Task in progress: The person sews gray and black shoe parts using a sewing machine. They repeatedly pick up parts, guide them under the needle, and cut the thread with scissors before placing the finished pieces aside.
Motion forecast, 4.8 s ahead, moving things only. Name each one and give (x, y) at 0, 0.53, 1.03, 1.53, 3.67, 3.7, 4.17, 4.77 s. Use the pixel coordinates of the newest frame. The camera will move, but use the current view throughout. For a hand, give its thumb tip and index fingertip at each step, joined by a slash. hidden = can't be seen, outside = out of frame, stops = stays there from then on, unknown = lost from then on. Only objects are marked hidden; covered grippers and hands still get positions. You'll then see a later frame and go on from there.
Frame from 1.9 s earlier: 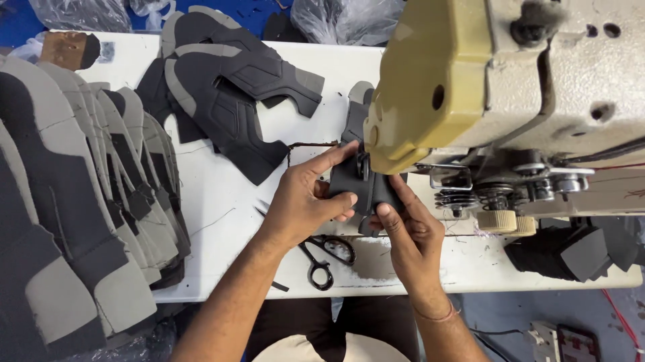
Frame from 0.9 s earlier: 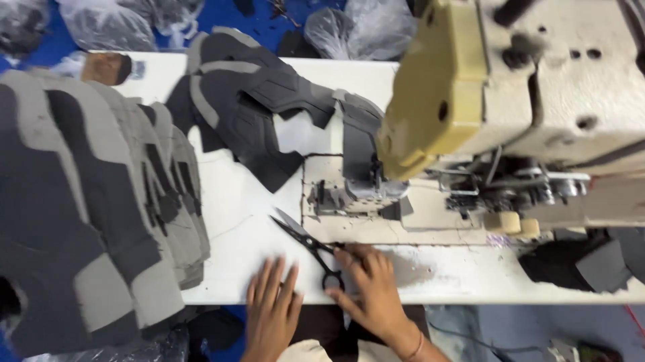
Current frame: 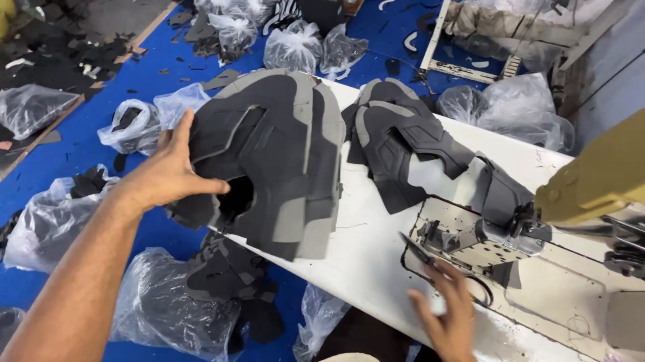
gray and black shoe upper: (247, 156) (238, 139) (315, 217) (391, 293) (456, 330) (452, 324) outside (473, 316)
stack of shoe uppers: (287, 176) (286, 163) (302, 169) stops
small dark heel patch: hidden hidden hidden hidden hidden hidden outside (542, 355)
left hand: (221, 192)/(177, 113) (208, 150)/(201, 84) unknown
right hand: (410, 290)/(424, 265) (310, 215)/(326, 194) (447, 294)/(459, 275) outside unknown

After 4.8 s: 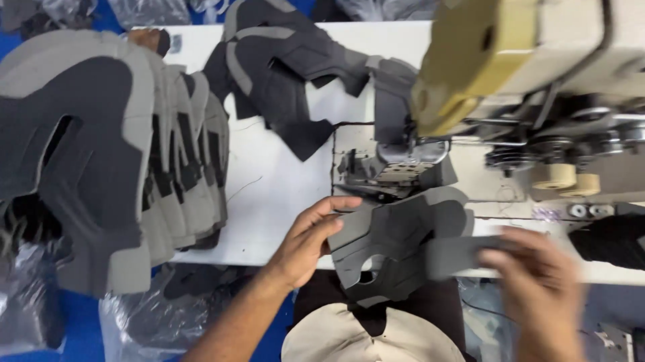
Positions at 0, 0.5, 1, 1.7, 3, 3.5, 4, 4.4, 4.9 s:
gray and black shoe upper: (398, 241) (391, 253) (394, 268) (404, 289) (424, 186) (422, 185) (414, 178) (406, 167) (414, 168)
small dark heel patch: (464, 255) (361, 241) (361, 267) (373, 268) (378, 170) (378, 168) (378, 160) (378, 150) (383, 166)
left hand: (340, 227)/(360, 207) (327, 228)/(356, 219) (354, 275)/(366, 240) (368, 277)/(380, 248) (383, 181)/(403, 161) (381, 179)/(402, 160) (389, 171)/(393, 153) (392, 159)/(392, 144) (401, 176)/(398, 159)
right hand: (496, 257)/(505, 235) (373, 242)/(373, 219) (394, 264)/(397, 229) (406, 258)/(414, 252) (435, 159)/(437, 142) (431, 163)/(438, 136) (432, 197)/(431, 165) (446, 177)/(432, 150) (452, 158)/(446, 142)

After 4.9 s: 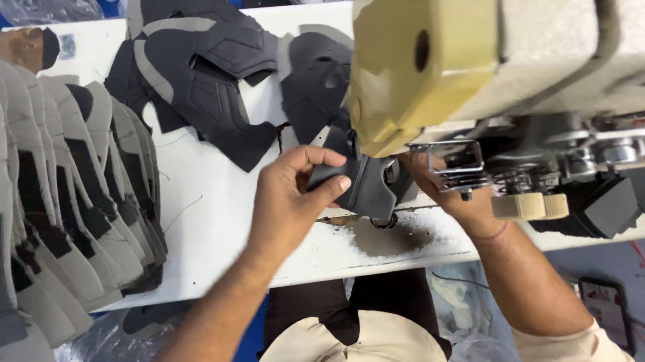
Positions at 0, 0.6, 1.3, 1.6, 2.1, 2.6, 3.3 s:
black scissors: (360, 214) (360, 214) (360, 214) (360, 214) (360, 214) (352, 251) (306, 193)
gray and black shoe upper: (314, 82) (314, 82) (314, 82) (314, 82) (314, 82) (257, 62) (239, 62)
gray and black shoe upper: (365, 179) (355, 159) (343, 126) (342, 108) (329, 72) stops
small dark heel patch: (333, 177) (344, 173) (343, 164) (338, 151) (340, 140) stops
left hand: (352, 188)/(347, 169) (356, 178)/(338, 160) (351, 176)/(332, 130) (355, 169)/(331, 118) (320, 166)/(299, 124) (271, 105)/(265, 103) (267, 92)/(253, 87)
right hand: (405, 159)/(397, 144) (409, 157)/(410, 148) (390, 188)/(388, 159) (398, 177)/(398, 160) (402, 199)/(413, 192) (387, 282)/(378, 254) (306, 206)/(332, 219)

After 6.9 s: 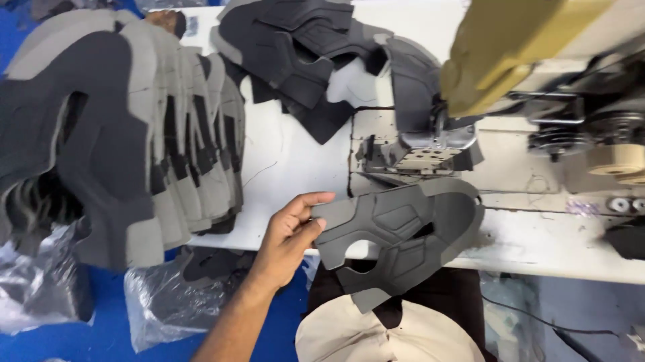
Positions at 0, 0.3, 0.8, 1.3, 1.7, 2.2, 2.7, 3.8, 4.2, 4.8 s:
gray and black shoe upper: (398, 236) (390, 252) (381, 258) (392, 272) (391, 270) (404, 268) (447, 188) (428, 166) (430, 162) (436, 152)
small dark heel patch: hidden (351, 239) (346, 244) (367, 258) (366, 252) (376, 260) (401, 158) (399, 139) (400, 144) (415, 158)
left hand: (324, 225)/(334, 200) (315, 233)/(334, 218) (333, 251)/(338, 227) (349, 263)/(354, 238) (353, 252)/(361, 228) (372, 269)/(395, 251) (405, 173)/(425, 151) (408, 151)/(417, 131) (418, 158)/(419, 137) (431, 160)/(422, 141)
right hand: (550, 283)/(551, 268) (385, 233)/(385, 218) (367, 237)/(375, 207) (391, 254)/(397, 243) (394, 248)/(399, 239) (429, 255)/(435, 239) (463, 147)/(477, 112) (468, 176)/(456, 148) (481, 153)/(471, 133) (482, 145)/(480, 130)

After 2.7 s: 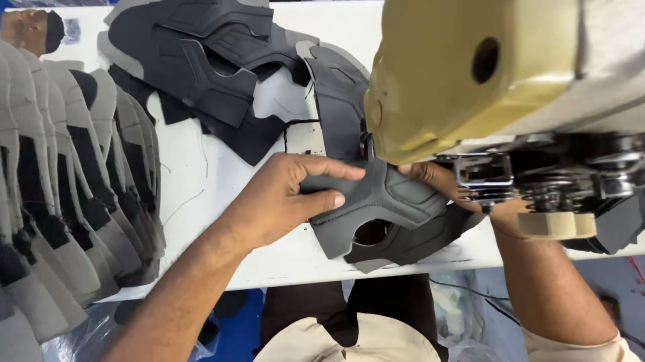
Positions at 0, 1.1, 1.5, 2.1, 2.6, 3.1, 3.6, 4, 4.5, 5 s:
black scissors: (383, 228) (383, 228) (383, 228) (383, 228) (383, 228) (383, 228) (377, 219) (328, 223) (311, 178) (354, 227)
gray and black shoe upper: (340, 103) (340, 103) (340, 103) (340, 103) (340, 103) (340, 103) (340, 103) (293, 72) (285, 38) (261, 78)
gray and black shoe upper: (388, 213) (367, 193) (370, 188) (374, 177) (364, 145) (355, 102) (346, 90) stops
small dark heel patch: (338, 188) (333, 167) (336, 172) (352, 185) (353, 175) (347, 141) (348, 140) (348, 140) (348, 140) hidden
left hand: (344, 205)/(362, 178) (344, 179)/(352, 157) (355, 187)/(354, 163) (368, 189)/(357, 168) (362, 190)/(353, 140) (361, 153)/(345, 103) (294, 120)/(257, 73) (297, 116)/(289, 105) (267, 91)/(260, 69) (150, 300)/(154, 281)
right hand: (399, 171)/(409, 133) (407, 198)/(393, 174) (417, 172)/(406, 157) (417, 163)/(414, 150) (393, 202)/(398, 170) (403, 162)/(399, 148) (405, 238)/(401, 210) (333, 265)/(343, 247) (308, 206)/(325, 211) (383, 235)/(382, 212)

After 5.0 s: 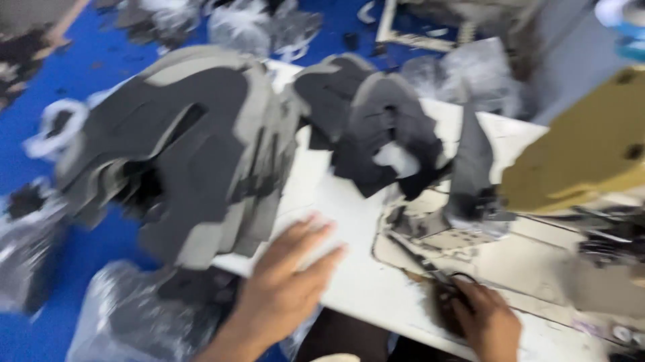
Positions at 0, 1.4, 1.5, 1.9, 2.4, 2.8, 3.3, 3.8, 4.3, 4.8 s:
black scissors: (435, 274) (475, 255) stops
gray and black shoe upper: (166, 156) (400, 311) (404, 314) (404, 327) (398, 331) (394, 333) (428, 327) (459, 285) (449, 260) (442, 250)
small dark heel patch: hidden hidden (635, 361) (390, 287) (396, 293) (397, 302) (429, 292) (449, 227) (447, 215) (446, 208)
left hand: (308, 245)/(322, 232) (379, 260)/(387, 243) (373, 263)/(385, 251) (363, 271)/(386, 267) (384, 297)/(391, 279) (394, 309)/(400, 284) (427, 296)/(451, 284) (454, 239)/(473, 223) (457, 231)/(464, 215) (458, 222)/(462, 208)

